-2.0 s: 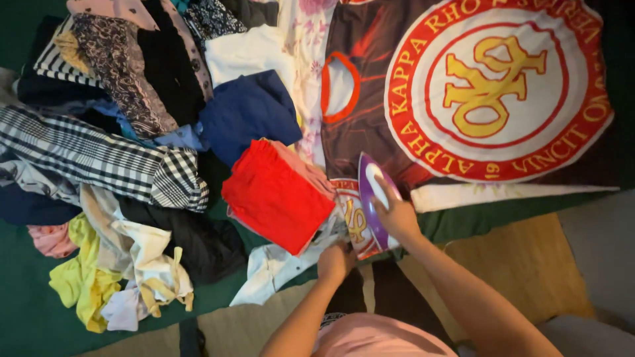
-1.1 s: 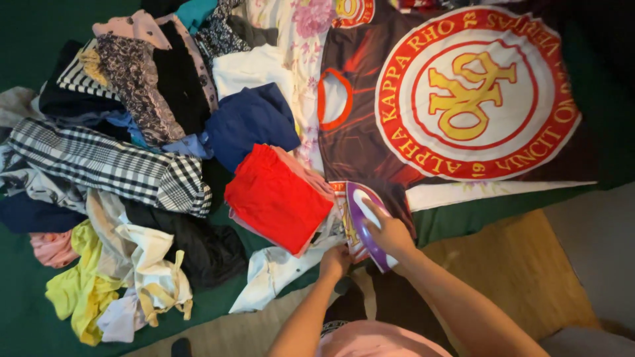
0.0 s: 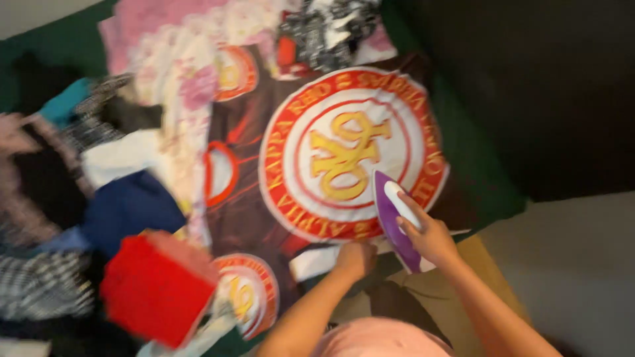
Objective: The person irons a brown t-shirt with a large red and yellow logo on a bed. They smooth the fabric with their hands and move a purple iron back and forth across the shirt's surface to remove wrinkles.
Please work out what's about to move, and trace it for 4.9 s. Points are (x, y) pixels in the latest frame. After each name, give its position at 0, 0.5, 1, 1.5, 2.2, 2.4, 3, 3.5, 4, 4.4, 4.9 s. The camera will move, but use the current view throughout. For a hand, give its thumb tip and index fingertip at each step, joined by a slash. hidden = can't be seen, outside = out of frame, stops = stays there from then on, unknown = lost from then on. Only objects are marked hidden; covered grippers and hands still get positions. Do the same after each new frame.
purple and white iron: (401, 220) (464, 178) (424, 188) (306, 229) (316, 229) (303, 227) (294, 237) (365, 264) (477, 174) (474, 162) (475, 161)
brown t-shirt with red and yellow logo: (327, 167) (339, 160) (334, 177) (319, 178) (307, 177) (311, 174) (318, 174) (329, 176) stops
left hand: (372, 253)/(370, 253) (447, 232)/(449, 223) (457, 255)/(457, 254) (297, 275)/(283, 261) (278, 287)/(269, 286) (278, 289)/(274, 290) (279, 291)/(274, 291) (297, 279)/(295, 277) (366, 262)/(366, 257) (403, 238)/(400, 239) (329, 258)/(328, 251)
right hand: (399, 220)/(399, 195) (467, 180)/(462, 152) (428, 192)/(418, 167) (302, 230)/(292, 209) (302, 230)/(296, 209) (289, 226)/(284, 206) (281, 240)/(275, 219) (359, 261)/(354, 236) (485, 208)/(492, 185) (475, 185)/(485, 170) (471, 189)/(488, 174)

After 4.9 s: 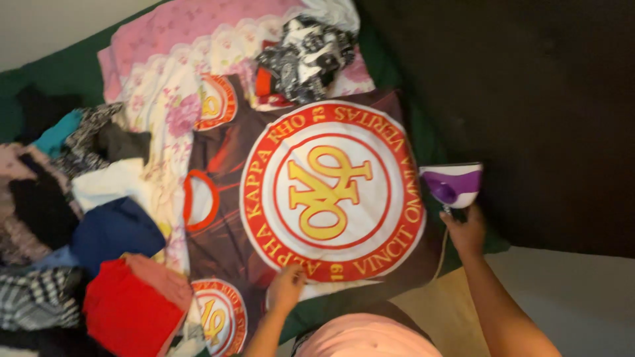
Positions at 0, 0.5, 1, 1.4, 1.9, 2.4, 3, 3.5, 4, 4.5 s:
purple and white iron: (452, 185) (454, 167) stops
brown t-shirt with red and yellow logo: (308, 196) (310, 190) (310, 193) (313, 193) (309, 195) (317, 220) (320, 248) (331, 247) (295, 237) (303, 230)
left hand: (301, 279)/(301, 271) (223, 272)/(215, 270) (199, 270)/(198, 273) (212, 283)/(214, 280) (210, 285)/(207, 288) (213, 338)/(215, 336) outside outside (193, 253)/(188, 254) (175, 245)/(170, 248)
right hand: (445, 215)/(462, 201) (428, 215)/(434, 212) (434, 223)/(445, 220) (433, 237)/(452, 230) (442, 233)/(454, 230) (456, 244)/(462, 237) (456, 266)/(456, 259) (455, 277)/(464, 272) (358, 159)/(359, 161) (360, 127)/(364, 129)

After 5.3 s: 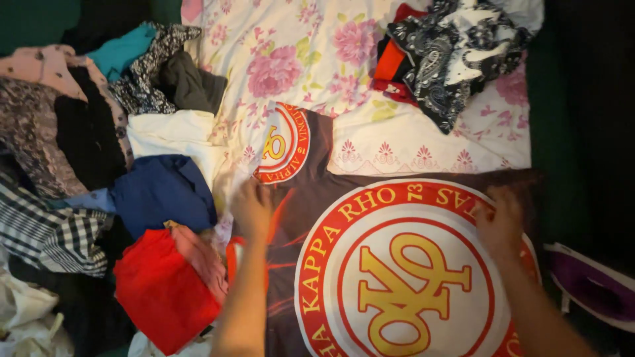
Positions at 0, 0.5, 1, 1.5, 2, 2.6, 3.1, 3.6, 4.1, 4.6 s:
purple and white iron: (593, 287) (610, 287) outside (533, 301) outside outside (507, 253) (492, 258) (490, 260) (464, 261)
left hand: (265, 189)/(259, 183) (356, 296)/(357, 267) (426, 292)/(439, 267) (405, 315)/(410, 285) (473, 353)/(485, 328) outside (433, 280)/(431, 256) (420, 285)/(434, 253) (413, 282)/(434, 251) (411, 278)/(428, 248)
right hand: (478, 208)/(491, 190) (571, 305)/(615, 306) (616, 327)/outside (552, 352)/(573, 337) outside outside (508, 256)/(532, 231) (489, 256)/(506, 230) (485, 264)/(499, 238) (463, 270)/(471, 242)

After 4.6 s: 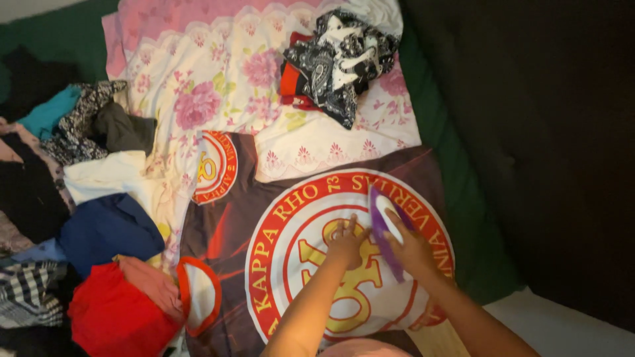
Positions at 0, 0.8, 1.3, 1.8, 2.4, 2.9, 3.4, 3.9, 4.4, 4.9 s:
purple and white iron: (388, 230) (368, 213) (347, 215) (334, 223) (337, 218) (348, 214) (343, 206) (345, 205) (319, 218) (284, 242)
left hand: (356, 260)/(367, 231) (309, 254)/(289, 226) (305, 253)/(287, 230) (286, 196)/(284, 182) (287, 182)/(282, 176) (331, 208)/(328, 213) (358, 209)/(353, 216) (360, 212)/(358, 215) (337, 211)/(337, 222) (267, 251)/(259, 243)
right hand: (388, 238)/(388, 212) (364, 217)/(366, 192) (345, 220)/(342, 195) (336, 228)/(331, 206) (338, 225)/(333, 201) (345, 222)/(356, 197) (417, 163)/(430, 154) (422, 144)/(426, 142) (335, 240)/(334, 206) (283, 244)/(280, 220)

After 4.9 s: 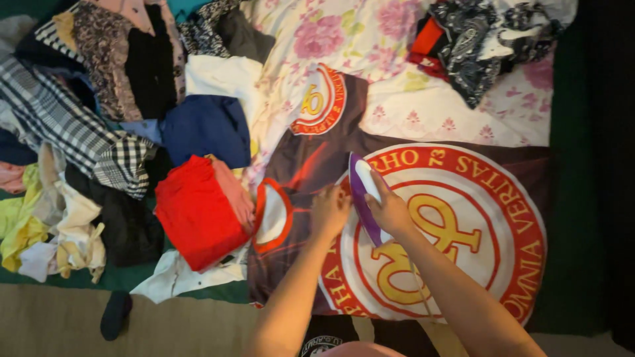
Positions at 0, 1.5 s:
purple and white iron: (368, 197) (309, 195)
left hand: (348, 199)/(342, 189) (268, 186)/(262, 180)
right hand: (368, 199)/(371, 175) (308, 205)/(309, 181)

